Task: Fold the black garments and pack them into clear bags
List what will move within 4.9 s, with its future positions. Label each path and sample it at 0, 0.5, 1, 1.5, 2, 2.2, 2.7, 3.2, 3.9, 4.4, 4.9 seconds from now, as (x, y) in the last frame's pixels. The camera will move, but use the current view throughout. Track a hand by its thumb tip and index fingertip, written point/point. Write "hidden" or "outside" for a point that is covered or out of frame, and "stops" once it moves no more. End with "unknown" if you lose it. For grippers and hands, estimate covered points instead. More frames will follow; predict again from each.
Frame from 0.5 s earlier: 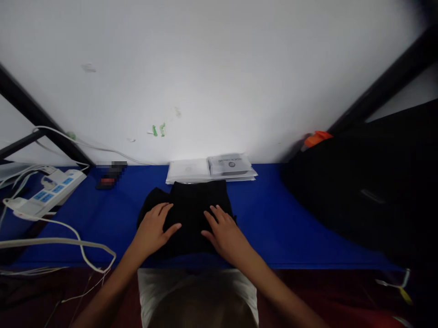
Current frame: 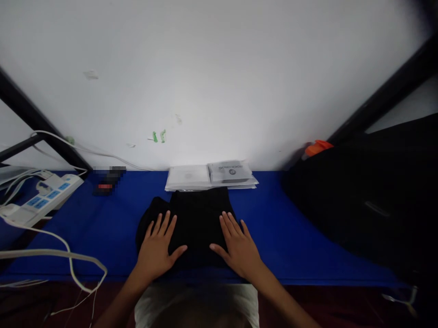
black garment: hidden hidden hidden hidden hidden hidden hidden hidden (204, 259) (208, 219) (199, 235)
clear zip bag with logo: (230, 171) (227, 173) (228, 167) (192, 215) (184, 219) (196, 217) (199, 227) (200, 219) (204, 191) (188, 176) (188, 176)
left hand: (183, 245)/(176, 216) (182, 247)/(175, 218) (187, 244)/(178, 215) (181, 230)/(185, 233) (207, 232)/(211, 235) (185, 228)/(189, 230) (181, 252)/(174, 250) (192, 232)/(192, 234) (176, 191)/(190, 181) (210, 226)/(210, 193) (174, 245)/(181, 218)
right hand: (211, 242)/(218, 218) (239, 184)/(231, 171) (244, 177)/(238, 167) (217, 224)/(211, 219) (221, 233)/(214, 234) (227, 227)/(225, 234) (237, 237)/(232, 242) (205, 252)/(190, 238) (226, 303)/(205, 285) (227, 245)/(202, 231) (235, 233)/(219, 232)

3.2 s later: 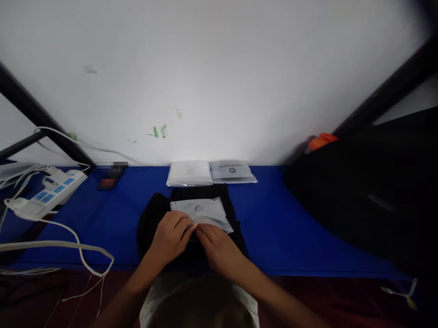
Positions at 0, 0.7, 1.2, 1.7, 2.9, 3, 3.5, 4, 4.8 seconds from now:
black garment: hidden (208, 250) (217, 213) (201, 222) (193, 227) (193, 223) (187, 222) (189, 222) (199, 227)
clear zip bag with logo: (201, 212) (204, 185) (189, 171) stops
left hand: (193, 224)/(193, 226) (177, 185)/(190, 175) (210, 219)/(210, 187) (176, 237)/(182, 211) (170, 207)/(171, 205) (170, 196)/(170, 193) (155, 199)/(155, 191) (171, 216)/(170, 216) (190, 216)/(184, 198)
right hand: (206, 243)/(191, 230) (224, 289)/(204, 273) (227, 237)/(203, 223) (235, 226)/(219, 225) (226, 203)/(222, 201) (225, 193)/(222, 191) (214, 209)/(210, 206) (214, 219)/(214, 216) (213, 202)/(209, 193)

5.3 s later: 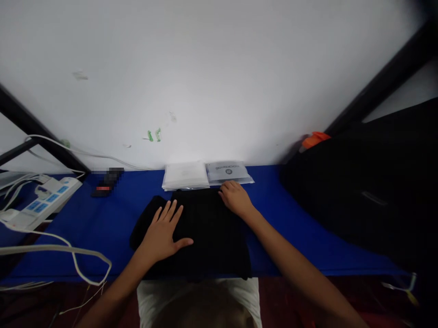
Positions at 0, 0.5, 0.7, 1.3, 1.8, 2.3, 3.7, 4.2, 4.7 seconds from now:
black garment: hidden hidden hidden hidden hidden hidden hidden (207, 263) (211, 227)
clear zip bag with logo: (229, 171) (226, 171) (229, 166) (190, 210) (177, 214) (200, 209) (201, 215) (190, 175) (185, 176)
left hand: (191, 239)/(183, 206) (189, 243)/(183, 213) (190, 239)/(182, 211) (168, 220)/(175, 220) (205, 224)/(211, 223) (169, 217)/(172, 218) (180, 232)/(200, 215) (172, 183)/(178, 172) (215, 244)/(214, 203)
right hand: (222, 191)/(221, 191) (238, 178)/(233, 171) (239, 177)/(238, 170) (219, 218)/(215, 217) (217, 226)/(213, 225) (236, 212)/(236, 218) (205, 243)/(190, 231) (206, 264)/(190, 260) (222, 237)/(212, 238)

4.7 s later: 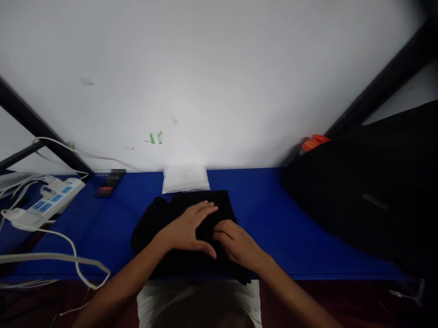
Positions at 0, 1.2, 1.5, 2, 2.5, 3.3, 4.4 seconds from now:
black garment: (211, 228) (192, 233) (195, 234) (193, 232) (196, 232) (193, 232) hidden
left hand: (214, 245)/(214, 205) (146, 220)/(143, 209) (158, 226)/(172, 210) (171, 198)/(171, 196) (174, 215)/(171, 209) (163, 234)/(159, 228) unknown
right hand: (222, 238)/(211, 239) (241, 227)/(222, 218) (239, 227)/(221, 219) (218, 229)/(214, 217) (223, 192)/(220, 189) (214, 257)/(218, 257) unknown

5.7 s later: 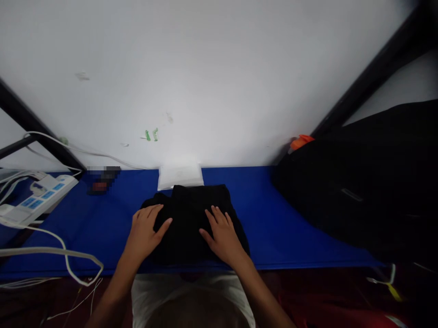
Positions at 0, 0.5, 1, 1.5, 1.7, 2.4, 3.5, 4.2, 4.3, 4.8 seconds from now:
left hand: (169, 218)/(165, 206) (190, 214)/(181, 195) stops
right hand: (202, 227)/(206, 210) (205, 207)/(210, 192) (208, 208)/(211, 193) (209, 209)/(210, 193) unknown

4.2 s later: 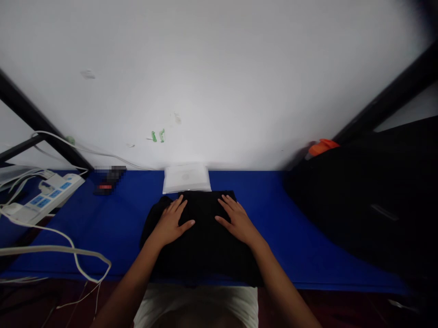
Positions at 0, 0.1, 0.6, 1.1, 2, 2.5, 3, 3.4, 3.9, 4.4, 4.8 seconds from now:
left hand: (194, 221)/(188, 200) (194, 221)/(188, 201) (194, 220)/(188, 201) (167, 273)/(168, 258) (183, 195)/(182, 191) (174, 227)/(174, 229) (155, 228)/(156, 232) (156, 229)/(155, 215) (147, 216)/(141, 215) (183, 221)/(181, 207) (175, 227)/(163, 225)
right hand: (216, 216)/(216, 199) (216, 216)/(217, 199) (216, 216)/(216, 199) (232, 270)/(223, 240) (225, 193)/(222, 190) (239, 232)/(238, 233) (224, 226)/(222, 225) (224, 227)/(222, 226) (230, 225)/(227, 221) stops

